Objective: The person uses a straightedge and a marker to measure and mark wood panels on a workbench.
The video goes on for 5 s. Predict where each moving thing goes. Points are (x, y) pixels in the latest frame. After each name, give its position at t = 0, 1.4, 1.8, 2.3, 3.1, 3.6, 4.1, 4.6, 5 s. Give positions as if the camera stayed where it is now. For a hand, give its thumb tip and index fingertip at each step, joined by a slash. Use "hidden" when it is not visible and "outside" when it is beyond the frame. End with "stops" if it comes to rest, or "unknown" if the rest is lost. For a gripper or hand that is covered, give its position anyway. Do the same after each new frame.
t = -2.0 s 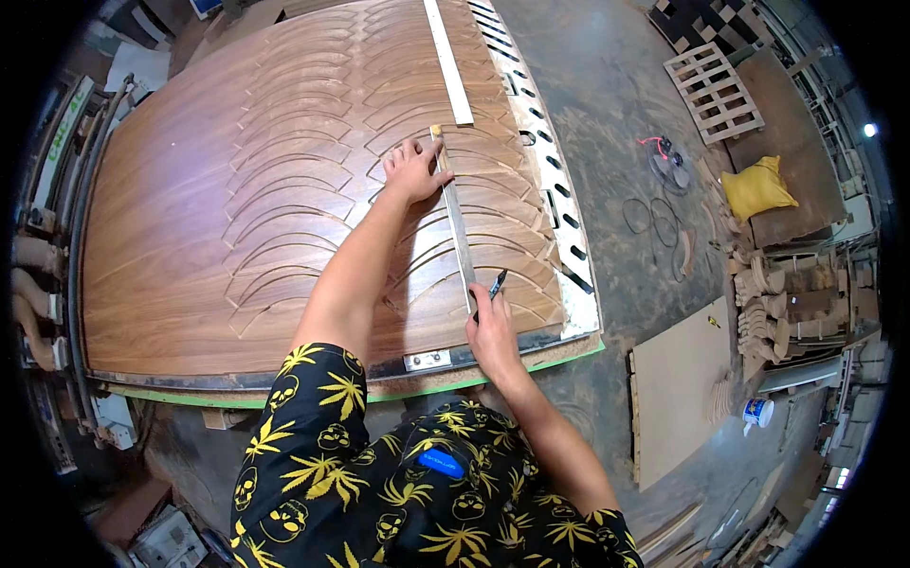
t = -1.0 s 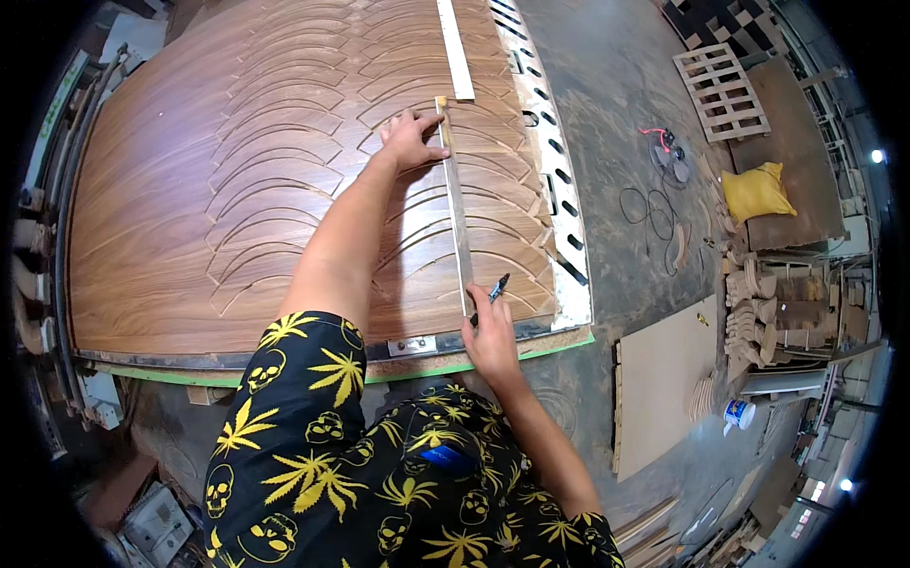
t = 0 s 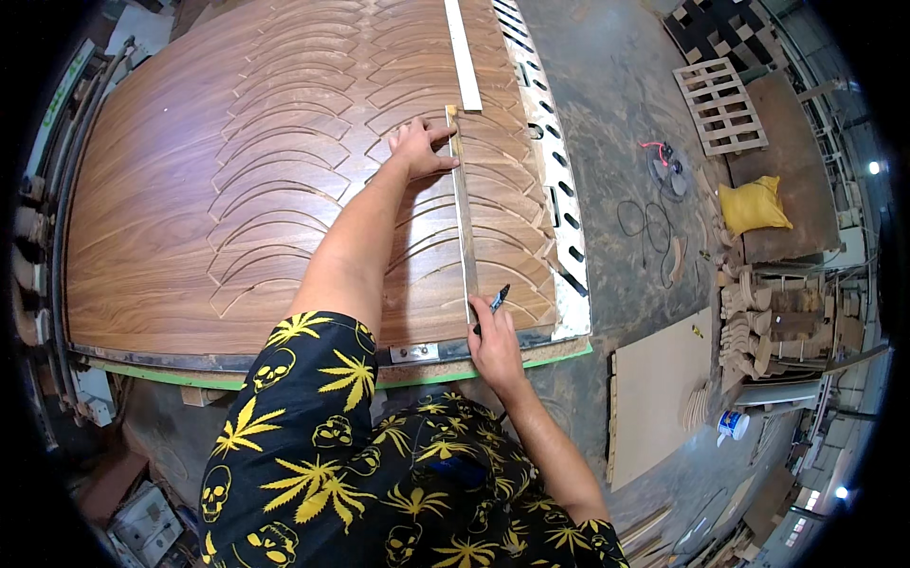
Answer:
long white T-shaped ruler: (462, 51) (462, 51) (462, 51) (462, 51) (462, 51) (490, 14) (476, 17) (470, 21) (467, 24)
black marker pen: (498, 301) (495, 303) (495, 303) (500, 300) (538, 162) (490, 104) stops
left hand: (458, 168)/(455, 132) (456, 169)/(451, 133) (457, 169)/(452, 132) (457, 160)/(452, 132) (447, 134)/(440, 115) (436, 139)/(436, 117) (441, 141)/(440, 117) stops
right hand: (475, 329)/(475, 297) (472, 330)/(474, 299) (473, 329)/(474, 299) (472, 329)/(478, 296) (513, 174)/(520, 153) (450, 117)/(477, 91) stops

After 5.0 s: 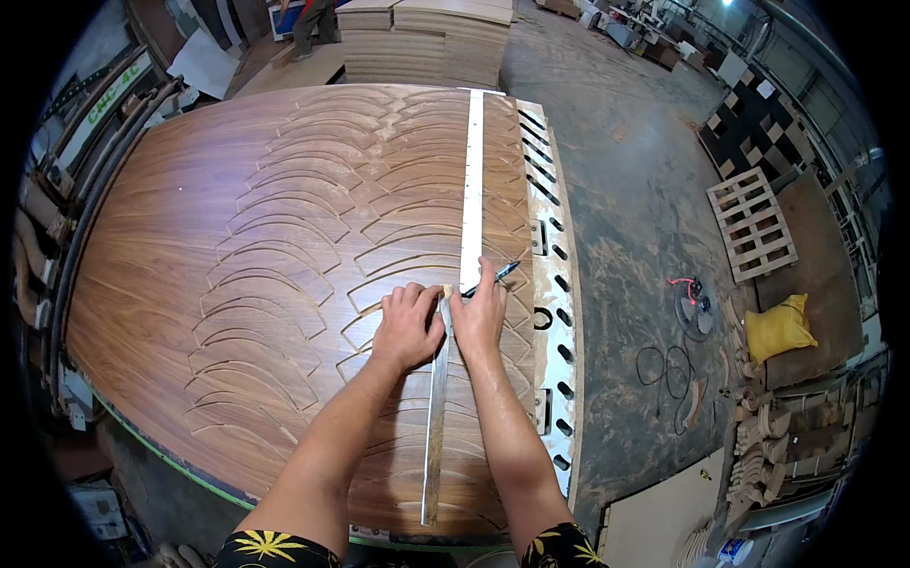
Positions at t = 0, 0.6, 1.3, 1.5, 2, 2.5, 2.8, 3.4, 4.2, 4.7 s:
black marker pen: (495, 277) (495, 278) (510, 285) (494, 281) (491, 278) (493, 278) (495, 261) (482, 260) stops
left hand: (438, 318)/(439, 289) (438, 318)/(439, 290) (445, 322)/(455, 288) (448, 323)/(461, 291) stops
right hand: (457, 290)/(485, 260) (457, 290)/(485, 260) (480, 302)/(498, 262) (486, 306)/(480, 268) (486, 303)/(474, 270) (481, 289)/(478, 264) (484, 257)/(484, 246) (471, 265)/(476, 268) stops

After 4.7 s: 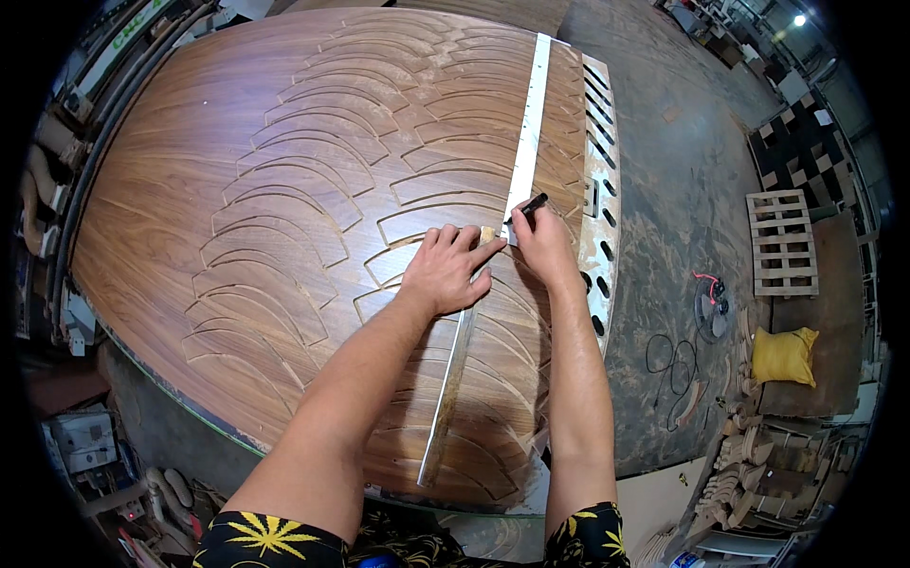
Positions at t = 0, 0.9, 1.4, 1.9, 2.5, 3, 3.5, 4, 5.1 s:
black marker pen: (529, 207) (530, 214) (534, 213) (531, 212) (555, 271) (493, 498) (477, 537) (479, 551) (484, 536)
right hand: (515, 211)/(522, 215) (517, 218)/(520, 221) (522, 216)/(524, 217) (519, 213)/(521, 213) (542, 268)/(540, 250) (479, 491)/(488, 481) (471, 526)/(482, 518) (462, 542)/(486, 535) (473, 530)/(494, 517)

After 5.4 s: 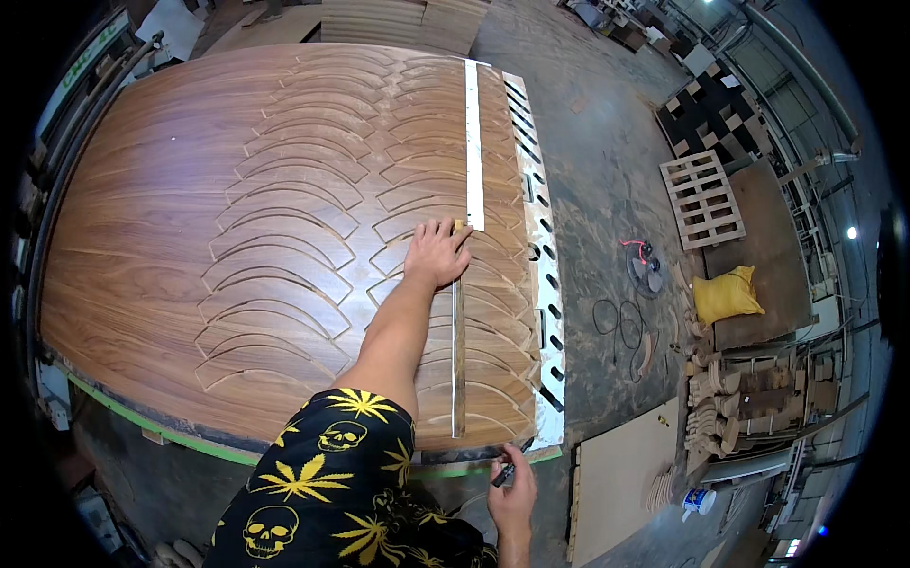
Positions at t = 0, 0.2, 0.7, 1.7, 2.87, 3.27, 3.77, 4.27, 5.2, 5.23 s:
long white T-shaped ruler: (473, 139) (473, 139) (473, 139) (473, 139) (473, 139) (473, 139) (473, 139) (473, 139) (459, 119) (457, 121)
black marker pen: (508, 470) (507, 467) (504, 464) (502, 477) (610, 477) (634, 410) (627, 312) (611, 229) (468, 76) (467, 77)
left hand: (466, 253)/(468, 227) (466, 252)/(468, 228) (466, 252)/(469, 228) (462, 253)/(470, 220) (587, 376)/(593, 365) (562, 347)/(560, 337) (618, 254)/(614, 247) (552, 184)/(543, 183) (464, 141)/(446, 137) (465, 142)/(447, 140)
right hand: (497, 464)/(509, 446) (493, 464)/(507, 446) (488, 463)/(500, 446) (493, 471)/(506, 453) (607, 484)/(607, 482) (631, 411)/(635, 402) (635, 364)/(634, 365) (609, 230)/(612, 233) (465, 77)/(462, 74) (464, 78)/(461, 76)

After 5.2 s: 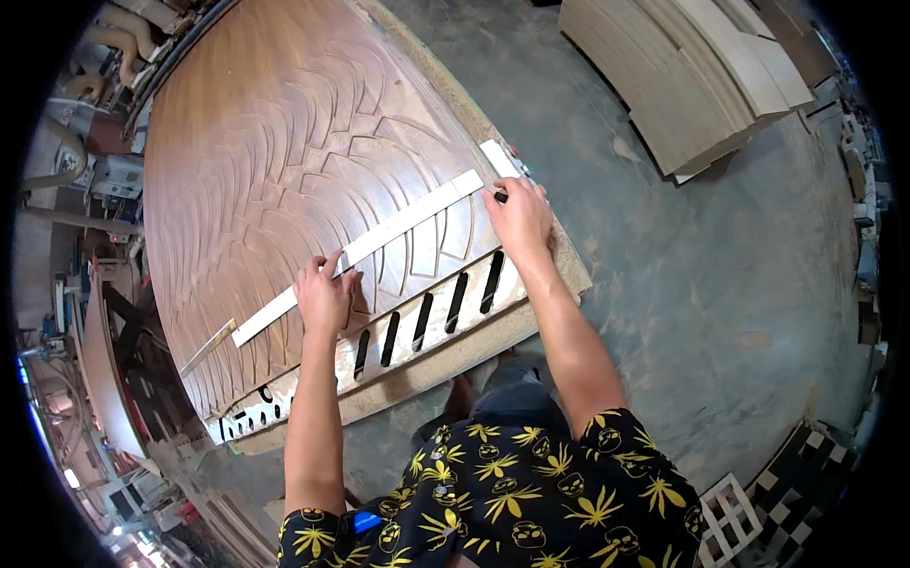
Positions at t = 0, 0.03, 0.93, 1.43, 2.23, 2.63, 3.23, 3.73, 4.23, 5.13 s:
long white T-shaped ruler: (361, 248) (363, 247) (363, 253) (366, 251) (357, 257) (345, 264) (329, 278) (327, 280) (326, 275) (354, 257)
black marker pen: (500, 196) (499, 194) (486, 198) (489, 196) (508, 171) (537, 148) (583, 136) (583, 141) (547, 154) (514, 165)
left hand: (354, 273)/(340, 252) (351, 276)/(337, 255) (345, 281)/(332, 261) (345, 279)/(334, 260) (287, 330)/(272, 326) (269, 348)/(256, 333) (277, 352)/(263, 333) (278, 352)/(266, 332) (274, 353)/(264, 336) (267, 346)/(259, 334)
right hand: (487, 195)/(501, 186) (482, 195)/(497, 186) (478, 192)/(487, 185) (484, 192)/(489, 186) (496, 176)/(505, 173) (528, 160)/(534, 157) (576, 147)/(579, 144) (576, 152)/(580, 149) (537, 161)/(543, 151) (505, 173)/(513, 166)

